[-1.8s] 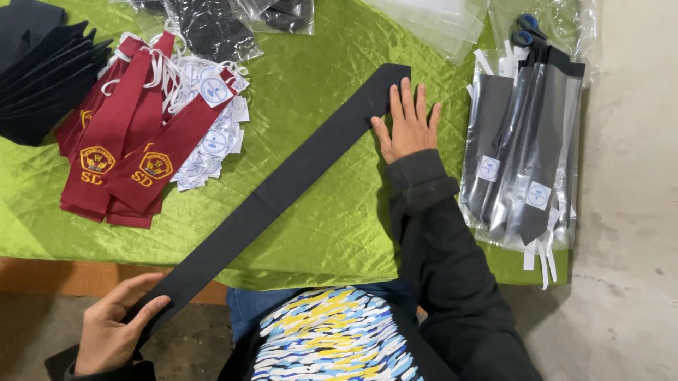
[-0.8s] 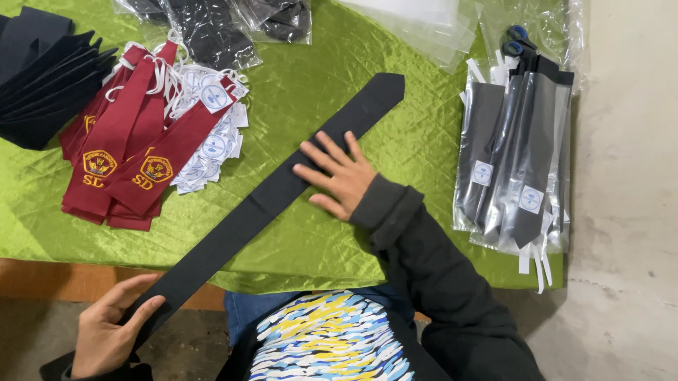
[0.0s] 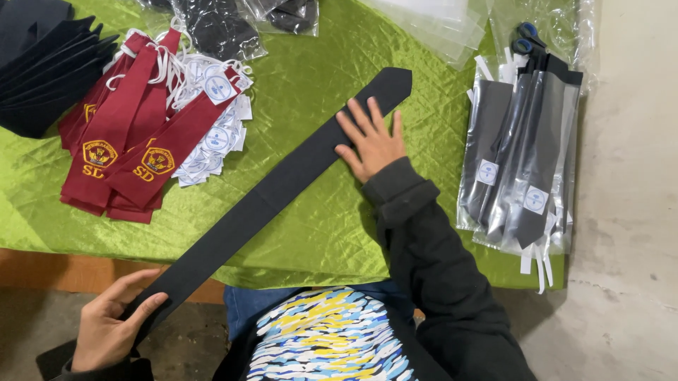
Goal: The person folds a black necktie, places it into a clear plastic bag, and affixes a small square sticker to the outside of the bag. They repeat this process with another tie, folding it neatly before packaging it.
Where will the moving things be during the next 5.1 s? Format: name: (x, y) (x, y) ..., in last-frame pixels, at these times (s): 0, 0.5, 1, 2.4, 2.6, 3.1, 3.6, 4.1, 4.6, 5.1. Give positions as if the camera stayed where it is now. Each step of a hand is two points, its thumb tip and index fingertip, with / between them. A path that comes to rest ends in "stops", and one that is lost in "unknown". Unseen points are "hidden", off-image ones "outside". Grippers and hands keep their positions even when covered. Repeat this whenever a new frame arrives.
left hand: (164, 298)/(160, 271) (163, 297)/(159, 271) (160, 298)/(157, 272) (160, 301)/(156, 275) (162, 301)/(158, 275) (160, 303)/(155, 275) (156, 304)/(151, 276) (156, 304)/(150, 276) (156, 304)/(150, 278) (210, 309)/(205, 274)
right hand: (338, 147)/(340, 113) (333, 150)/(340, 111) (327, 159)/(326, 124) (375, 122)/(397, 94) (340, 151)/(347, 112) (311, 180)/(309, 136) (315, 165)/(322, 123) (313, 174)/(309, 139) (400, 108)/(422, 90) (266, 293)/(239, 233)

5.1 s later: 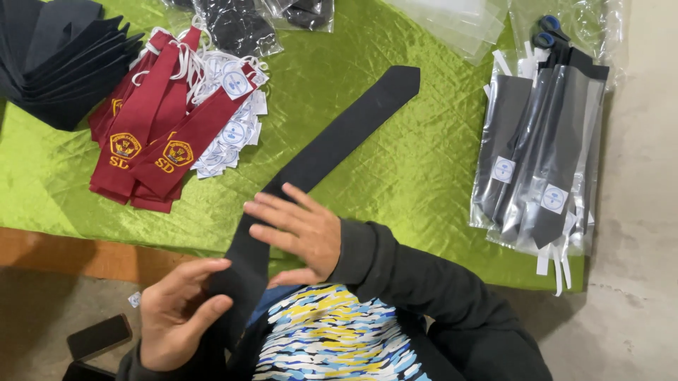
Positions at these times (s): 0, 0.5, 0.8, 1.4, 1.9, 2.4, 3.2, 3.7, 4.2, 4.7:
black necktie: (278, 201) (291, 178) (369, 163) (304, 173) (277, 166) (284, 164) (279, 165) (275, 166) stops
left hand: (228, 297)/(224, 262) (274, 270)/(294, 228) (331, 291)/(328, 295) (186, 276)/(181, 238) (146, 233)/(124, 206) (157, 228)/(133, 228) (135, 238)/(117, 237) (227, 148)/(212, 133) (439, 80)/(428, 56) (318, 182)/(317, 158)
right hand: (281, 283)/(256, 224) (310, 234)/(323, 248) (421, 79)/(418, 48) (416, 80)/(429, 62) (437, 89)/(462, 58) (436, 86)/(434, 76) (429, 90)/(438, 70) (426, 89)/(433, 74) (442, 81)/(440, 67) (419, 89)/(435, 70)

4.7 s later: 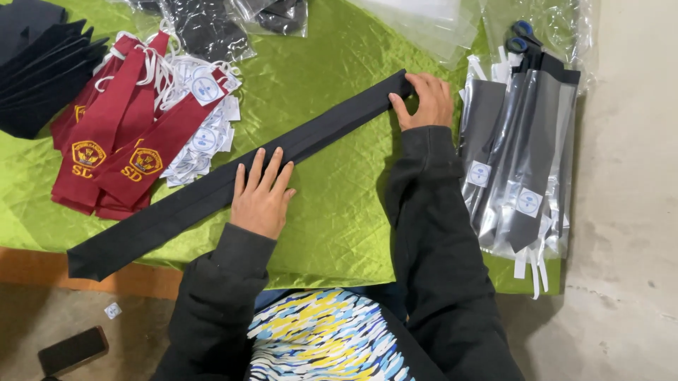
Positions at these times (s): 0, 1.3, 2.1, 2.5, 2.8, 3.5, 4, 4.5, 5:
black necktie: (246, 171) (396, 118) (292, 181) (280, 182) (294, 171) (300, 169) (304, 171) (304, 174) (326, 176)
left hand: (293, 187)/(292, 164) (385, 166)/(381, 126) (186, 224)/(229, 193) (224, 213)/(200, 181) (247, 196)/(229, 184) (231, 198)/(220, 187) (246, 216)/(234, 199) (243, 219)/(223, 201) (338, 180)/(358, 175)
right hand: (395, 93)/(409, 74) (633, 30)/outside (215, 226)/(200, 215) (224, 239)/(227, 225) (365, 149)/(368, 140) (392, 142)/(390, 126) (395, 138)/(388, 123) (374, 136)/(384, 117) (401, 176)/(406, 168)

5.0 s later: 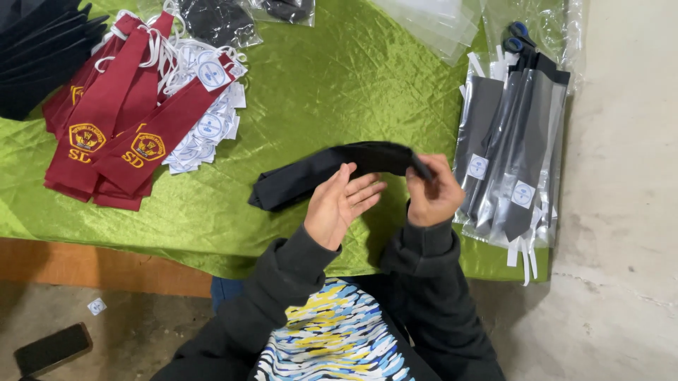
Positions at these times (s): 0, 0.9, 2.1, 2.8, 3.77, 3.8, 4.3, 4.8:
black necktie: (334, 163) (330, 172) (344, 162) (336, 178) (337, 185) stops
left hand: (348, 166)/(364, 163) (351, 114)/(355, 107) (358, 127)/(353, 97) (335, 101)/(335, 122) (350, 98)/(347, 111) (351, 99)/(347, 111) (351, 98)/(349, 110) (351, 106)/(347, 115)
right hand: (407, 164)/(412, 156) (335, 251)/(326, 254) (355, 103)/(353, 101) (354, 110)/(356, 109) (363, 102)/(364, 111) (364, 102)/(364, 111) (364, 103)/(364, 114) (360, 106)/(361, 117)

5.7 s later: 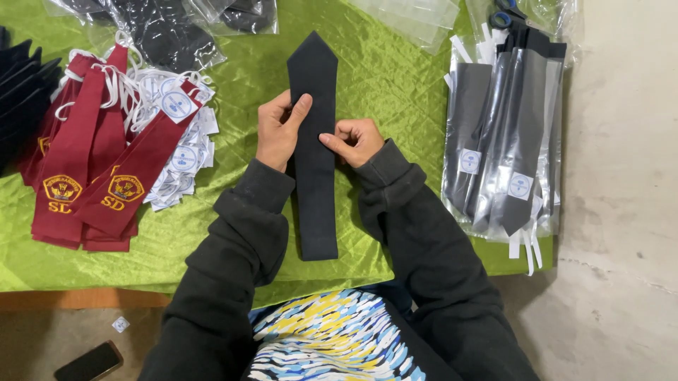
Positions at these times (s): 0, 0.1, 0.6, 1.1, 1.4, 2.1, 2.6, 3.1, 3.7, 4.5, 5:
black necktie: (315, 150) (316, 142) (307, 132) (308, 139) (310, 140) (318, 145) (320, 146) (327, 148) (313, 125) (324, 184) (328, 195)
left hand: (309, 95)/(315, 104) (319, 102)/(320, 109) (310, 96)/(308, 89) (310, 98)/(307, 82) (312, 102)/(308, 79) (320, 122)/(317, 77) (322, 124)/(317, 78) (332, 128)/(328, 81) (311, 101)/(296, 64) (326, 113)/(327, 96) (336, 125)/(336, 103)
right hand: (323, 132)/(335, 146) (325, 128)/(336, 143) (318, 175)/(330, 179) (321, 189)/(327, 192) (323, 182)/(324, 186) (324, 137)/(340, 153) (334, 121)/(345, 144) (328, 119)/(339, 139) (317, 157)/(333, 162) (338, 118)/(346, 129) (345, 113)/(347, 117)

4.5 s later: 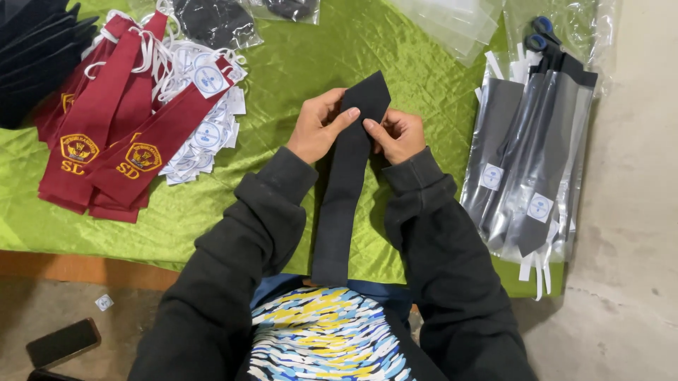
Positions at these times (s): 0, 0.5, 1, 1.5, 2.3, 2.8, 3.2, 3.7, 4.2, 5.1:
black necktie: (345, 182) (348, 193) (349, 200) (352, 200) (355, 171) stops
small square white sticker with blue logo: (210, 80) (210, 80) (210, 80) (210, 80) (210, 80) (206, 76) (321, 86) (370, 102) (366, 103) (370, 116)
left hand: (356, 112)/(360, 95) (366, 124)/(369, 102) (361, 115)/(366, 94) (358, 111)/(359, 122) (209, 52)/(193, 47) (192, 59)/(184, 48) (304, 85)/(306, 68) (355, 101)/(356, 100) (354, 104)/(360, 108) (362, 113)/(366, 107)
right hand: (367, 118)/(373, 130) (374, 114)/(375, 118) (372, 114)/(370, 117) (376, 115)/(375, 120) (385, 106)/(398, 130) (380, 111)/(392, 87) (380, 109)/(389, 90) (382, 111)/(386, 92) (390, 109)/(384, 102) (378, 108)/(381, 110)

